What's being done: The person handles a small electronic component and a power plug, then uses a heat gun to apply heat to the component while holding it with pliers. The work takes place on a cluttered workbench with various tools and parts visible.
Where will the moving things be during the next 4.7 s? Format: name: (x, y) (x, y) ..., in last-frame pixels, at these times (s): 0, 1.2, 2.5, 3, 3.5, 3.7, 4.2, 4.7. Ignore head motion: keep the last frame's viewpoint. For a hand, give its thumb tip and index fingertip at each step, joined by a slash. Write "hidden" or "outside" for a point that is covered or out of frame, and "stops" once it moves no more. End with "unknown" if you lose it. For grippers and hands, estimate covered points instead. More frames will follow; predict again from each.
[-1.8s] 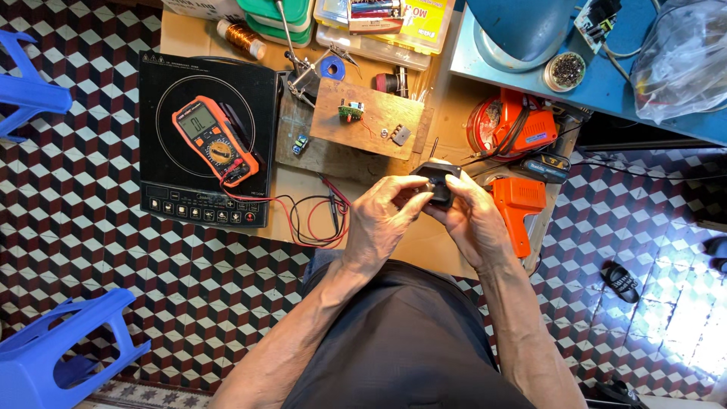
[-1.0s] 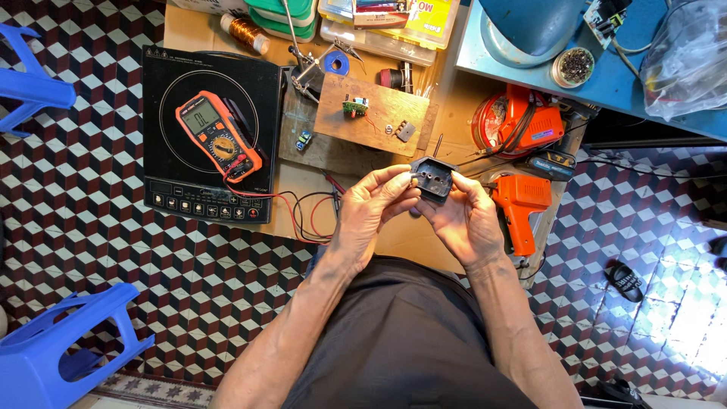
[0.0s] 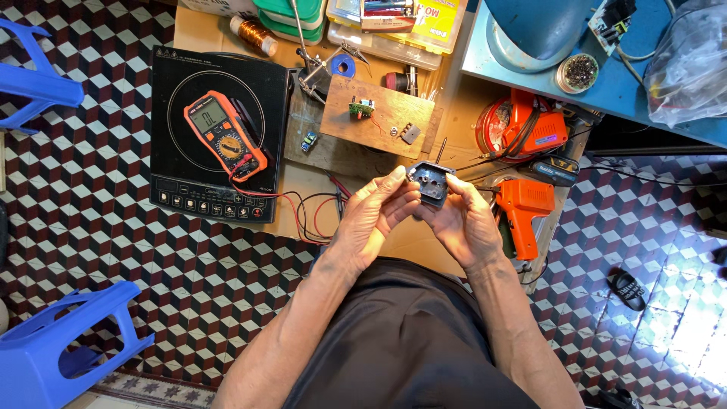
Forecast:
black plastic plug casing: (429, 183) (425, 184) (381, 170) stops
small silver metal contact: (410, 175) (365, 181) (339, 161) hidden hidden hidden hidden hidden
small green circuit board: (361, 109) (361, 109) (361, 109) (361, 109) (367, 120) (369, 124) (373, 132) (364, 135)
left hand: (393, 175)/(402, 177) (352, 186)/(362, 186) (329, 160)/(337, 152) (332, 159)/(339, 153) (366, 131)/(372, 116) (376, 133)/(376, 126) (373, 127)/(371, 122) (366, 127)/(367, 129)
right hand: (455, 176)/(427, 170) (435, 175)/(428, 172) (405, 209)/(398, 204) (367, 138)/(372, 135) (382, 136)/(381, 128) (383, 132)/(384, 123) (380, 124)/(379, 121) (376, 122)/(373, 125)

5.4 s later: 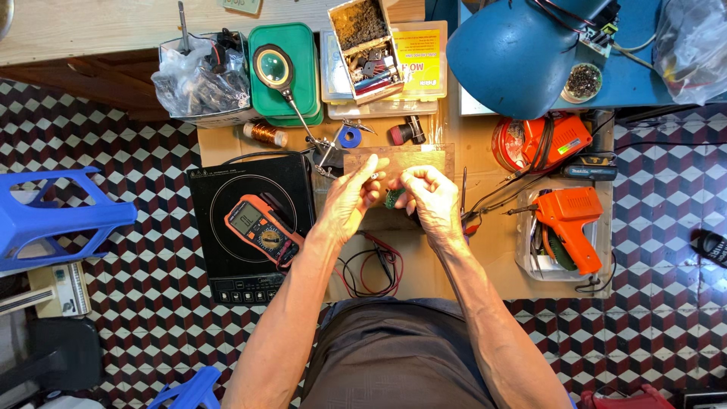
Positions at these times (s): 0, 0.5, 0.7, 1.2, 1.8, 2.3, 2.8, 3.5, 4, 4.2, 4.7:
small silver metal contact: (376, 175) (381, 170) (385, 169) (391, 166) hidden hidden (411, 169) stops
small green circuit board: (393, 199) (389, 202) (389, 201) (390, 200) (388, 197) (391, 198) (385, 198) (390, 194) (383, 184) (377, 180) (379, 180)
left hand: (372, 160)/(385, 164) (374, 160)/(379, 162) (373, 164)/(383, 160) (385, 162)/(384, 159) (395, 169)/(395, 163) (399, 173)/(400, 165) (379, 162)/(381, 150) (391, 187)/(391, 179) (399, 176)/(398, 170) stops
right hand: (406, 175)/(402, 176) (399, 181)/(397, 173) (396, 182)/(394, 175) (398, 180)/(394, 176) (398, 173)/(395, 175) (410, 165)/(402, 166) (421, 165)/(421, 157) (426, 177)/(425, 169) (424, 171)/(422, 163) stops

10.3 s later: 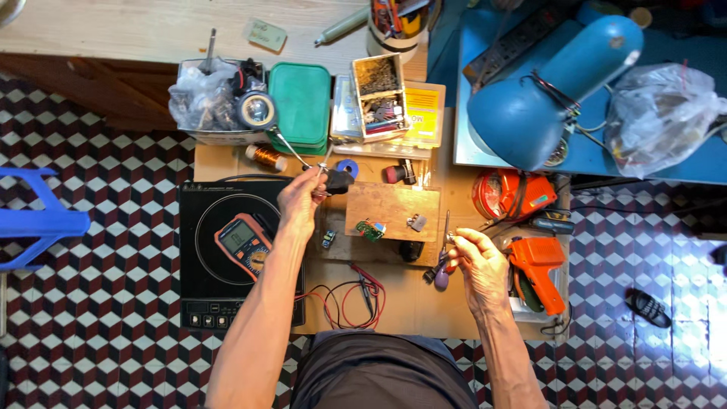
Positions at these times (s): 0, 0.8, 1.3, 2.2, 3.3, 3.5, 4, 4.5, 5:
small silver metal contact: (450, 239) (447, 241) (447, 244) (452, 230) (436, 223) (435, 226) (436, 222) (436, 220) (444, 223)
helping-hands stand with magnifier: (309, 167) (369, 177) (390, 184) (381, 187) stops
left hand: (315, 178)/(317, 170) (370, 210)/(378, 195) (391, 230)/(396, 215) (441, 238)/(433, 224) (441, 213)/(442, 220) (441, 212)/(442, 220) (438, 211)/(441, 215) (439, 211)/(440, 213) (348, 247)/(358, 235)
right hand: (461, 241)/(459, 233) (462, 246)/(459, 237) (461, 250)/(459, 241) (470, 240)/(469, 225) (462, 228)/(456, 215) (459, 229)/(455, 217) (460, 225)/(458, 216) (458, 226)/(460, 216) (466, 225)/(460, 218)

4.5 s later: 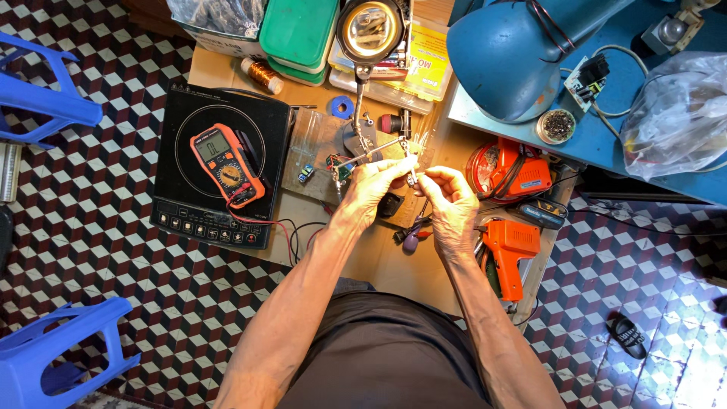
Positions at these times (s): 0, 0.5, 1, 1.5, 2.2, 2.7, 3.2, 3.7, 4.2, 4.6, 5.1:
small green circuit board: (340, 167) (340, 167) (340, 167) (300, 181) (412, 281) (424, 279) (437, 286) (434, 260) (423, 265) (437, 267) (411, 255)
orange soldering gun: (510, 247) (510, 247) (510, 247) (510, 247) (510, 247) (510, 247) (510, 247) (521, 250) (588, 276) (664, 210) (613, 190)
left hand: (409, 163)/(414, 168) (287, 159)/(307, 156) (339, 198)/(326, 154) (319, 185)/(296, 160) (418, 299)/(422, 268) (417, 240)/(433, 267) (456, 262)/(454, 265) (444, 235)/(444, 224) (425, 237)/(428, 221) (437, 235)/(446, 233) (409, 222)/(423, 228)
right hand: (423, 180)/(428, 171) (432, 182)/(429, 175) (436, 224)/(430, 219) (421, 242)/(413, 239) (433, 260)/(426, 251) (456, 256)/(449, 239) (496, 244)/(486, 230) (512, 266)/(505, 280) (554, 294)/(548, 295) (609, 207)/(614, 205) (574, 187)/(591, 181)

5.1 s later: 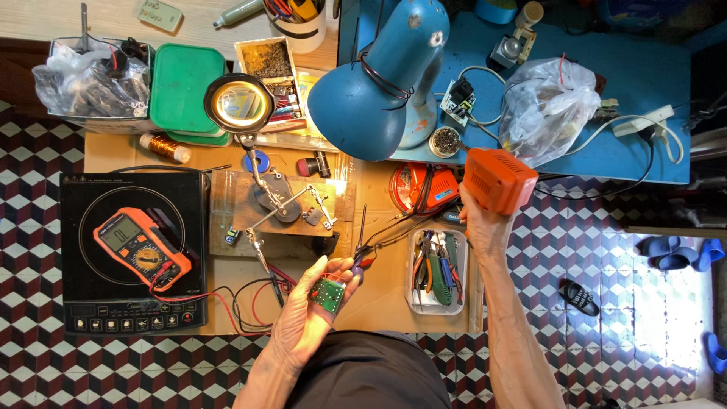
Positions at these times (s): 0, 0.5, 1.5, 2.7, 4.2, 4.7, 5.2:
small green circuit board: (327, 294) (324, 289) (305, 251) (307, 242) stops
orange soldering gun: (498, 182) (494, 184) (435, 255) (427, 250) stops
left hand: (320, 261)/(336, 262) (313, 255)/(329, 257) (323, 235)/(325, 232) stops
right hand: (463, 188)/(477, 179) (460, 192)/(477, 178) (384, 274)/(389, 281) (379, 273)/(383, 268) (378, 276)/(382, 270) stops

